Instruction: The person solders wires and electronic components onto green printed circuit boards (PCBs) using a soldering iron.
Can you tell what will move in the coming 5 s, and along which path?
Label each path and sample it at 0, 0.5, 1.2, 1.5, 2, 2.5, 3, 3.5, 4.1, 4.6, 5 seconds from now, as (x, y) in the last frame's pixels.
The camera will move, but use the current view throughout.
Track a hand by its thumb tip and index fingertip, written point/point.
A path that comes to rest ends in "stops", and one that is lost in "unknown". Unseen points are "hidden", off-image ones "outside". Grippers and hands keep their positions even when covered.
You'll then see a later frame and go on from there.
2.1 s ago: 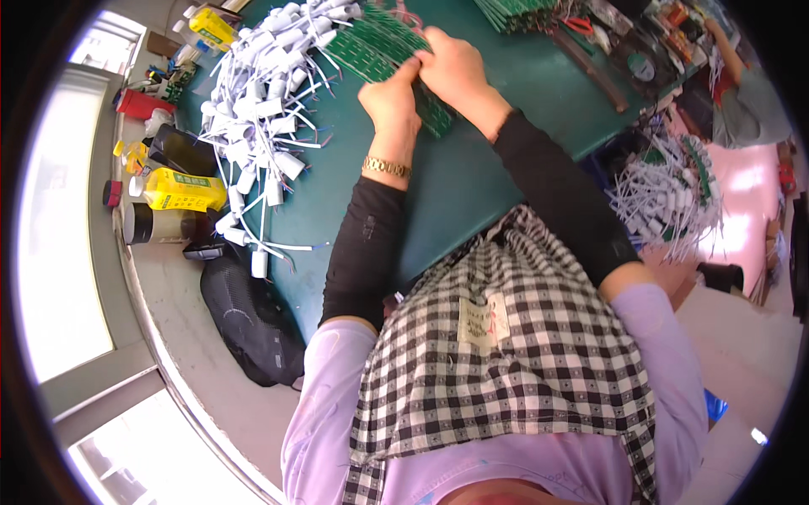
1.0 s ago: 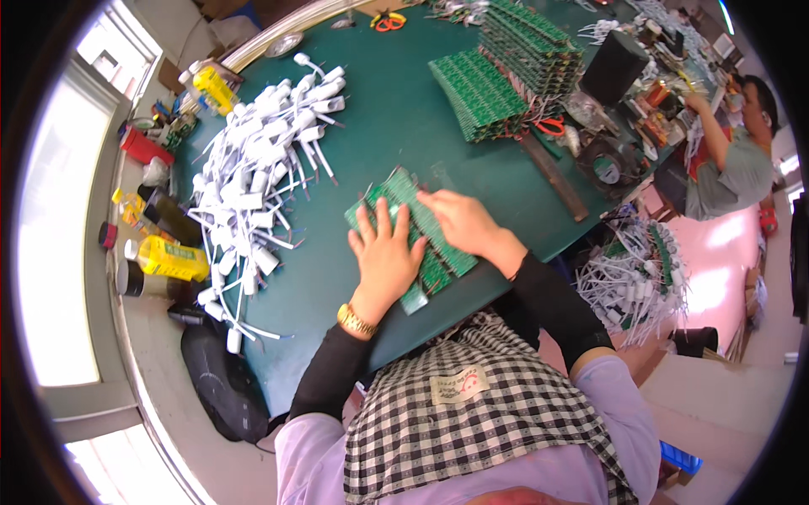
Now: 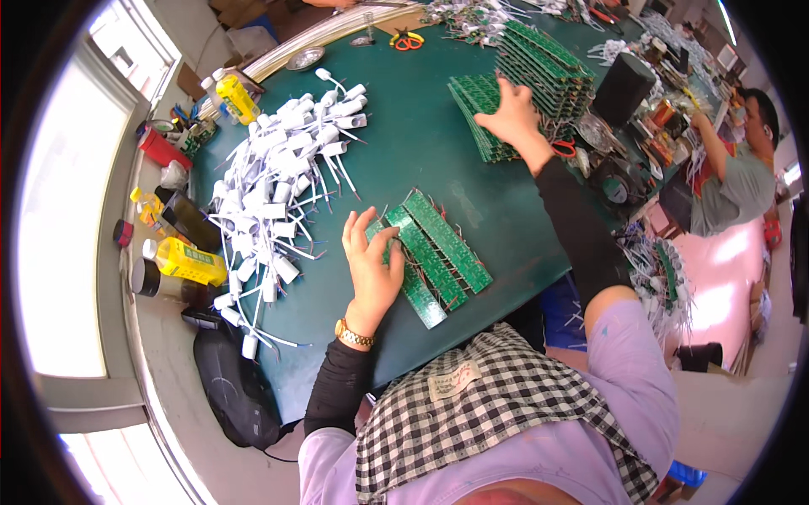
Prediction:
green circuit board panel: (484, 111) (393, 153) (372, 178) (370, 179) (371, 178) (367, 167) (410, 233) (412, 258) (424, 261) stops
green circuit board panel: hidden (489, 114) (489, 114) (489, 114) (489, 114) (489, 114) (489, 114) (489, 114) (485, 111) (489, 112) (433, 144)
left hand: (392, 246)/(395, 231) (419, 188)/(420, 169) (388, 188)/(382, 178) (387, 189)/(377, 181) (378, 183)/(380, 167) (376, 160)/(361, 152) (417, 205)/(413, 198) (435, 269)/(415, 219) (446, 288)/(440, 240) (453, 250)/(428, 202) (431, 150)/(430, 137)
right hand: (482, 117)/(504, 82) (421, 216)/(430, 152) (398, 198)/(395, 177) (394, 193)/(397, 170) (392, 201)/(390, 183) (389, 177)/(395, 170) (439, 219)/(431, 205) (455, 230)/(461, 211) (468, 123)/(487, 95) (483, 127)/(511, 88) (457, 211)/(491, 125)

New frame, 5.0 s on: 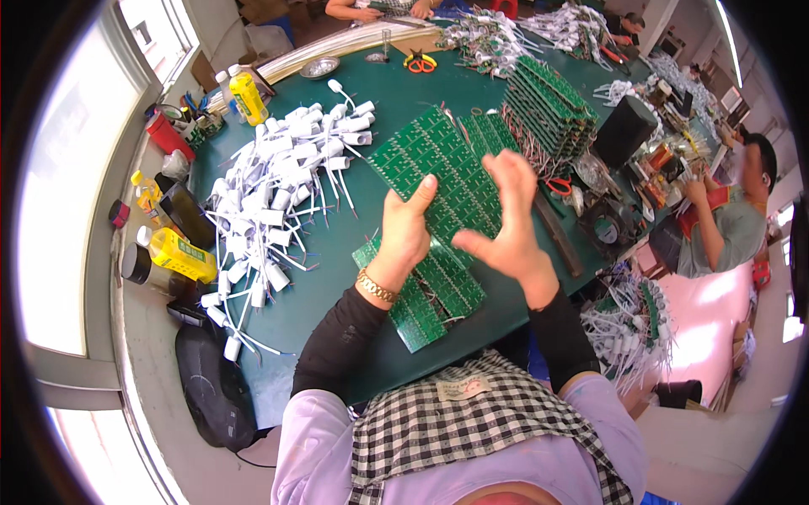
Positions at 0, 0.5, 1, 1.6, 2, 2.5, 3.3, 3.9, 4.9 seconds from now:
green circuit board panel: (436, 170) (421, 190) (395, 172) (376, 202) (388, 209) (409, 198) (408, 205) (436, 238) (426, 300)
left hand: (433, 176)/(433, 162) (440, 212)/(429, 190) (405, 185)/(400, 177) (363, 158)/(392, 159) (373, 170)/(382, 160) (403, 192)/(413, 175) (371, 178)/(395, 177) (392, 188)/(426, 191) (401, 294)/(420, 245)
right hand: (452, 238)/(494, 159) (445, 214)/(444, 180) (420, 188)/(425, 171) (479, 205)/(482, 193) (477, 206)/(487, 191) (414, 223)/(409, 204) (429, 209)/(436, 190) (474, 220)/(457, 218) (482, 192)/(492, 176)

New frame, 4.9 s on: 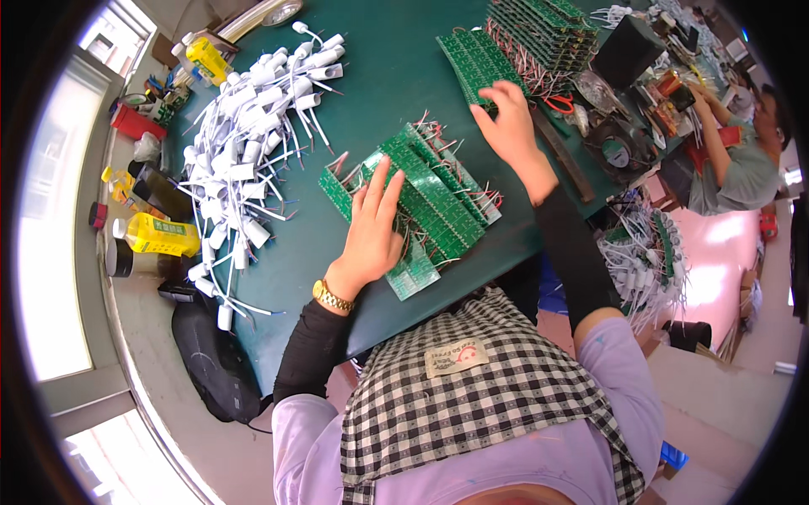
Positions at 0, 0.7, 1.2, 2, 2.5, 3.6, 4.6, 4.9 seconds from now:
green circuit board panel: (480, 66) (471, 60) (344, 109) (345, 129) (339, 122) (419, 202) (470, 171) (434, 197)
left hand: (388, 233)/(401, 176) (397, 208)/(383, 161) (348, 129)/(356, 108) (370, 136)/(350, 129) (355, 122)/(343, 118) (356, 193)/(396, 165) (353, 110)/(355, 96) (382, 167)/(336, 156)
right hand: (470, 113)/(480, 95) (469, 88)/(505, 42) (409, 131)/(431, 61) (380, 132)/(396, 107) (367, 124)/(392, 103) (429, 221)/(415, 194) (385, 142)/(397, 121) (422, 155)/(425, 148)

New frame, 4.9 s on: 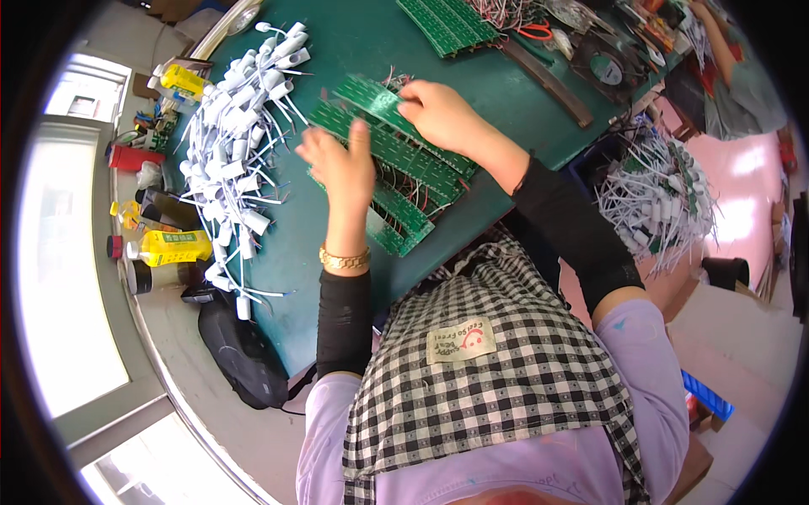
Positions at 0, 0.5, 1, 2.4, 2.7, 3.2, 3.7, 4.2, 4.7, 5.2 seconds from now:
green circuit board panel: (389, 136) (399, 192) (399, 192) (399, 192) (399, 192) (399, 192) (399, 192) (399, 192) (399, 192) hidden
green circuit board panel: (449, 23) (449, 23) (437, 13) (299, 98) (278, 86) (224, 134) (285, 113) (285, 105) (282, 107) (386, 160)
left hand: (361, 128)/(317, 129) (406, 173)/(398, 142) (399, 178)/(394, 144) (336, 110)/(314, 99) (313, 95)/(298, 94) (226, 123)/(217, 115) (270, 113)/(299, 92) (307, 128)/(293, 104) (268, 103)/(286, 90) (416, 188)/(393, 141)
right hand: (396, 107)/(400, 100) (424, 34)/(435, 21) (430, 42)/(439, 11) (358, 114)/(338, 88) (337, 97)/(337, 73) (387, 97)/(389, 85) (341, 139)/(324, 126) (312, 141)/(295, 124) (316, 128)/(314, 99) (431, 40)/(450, 21)

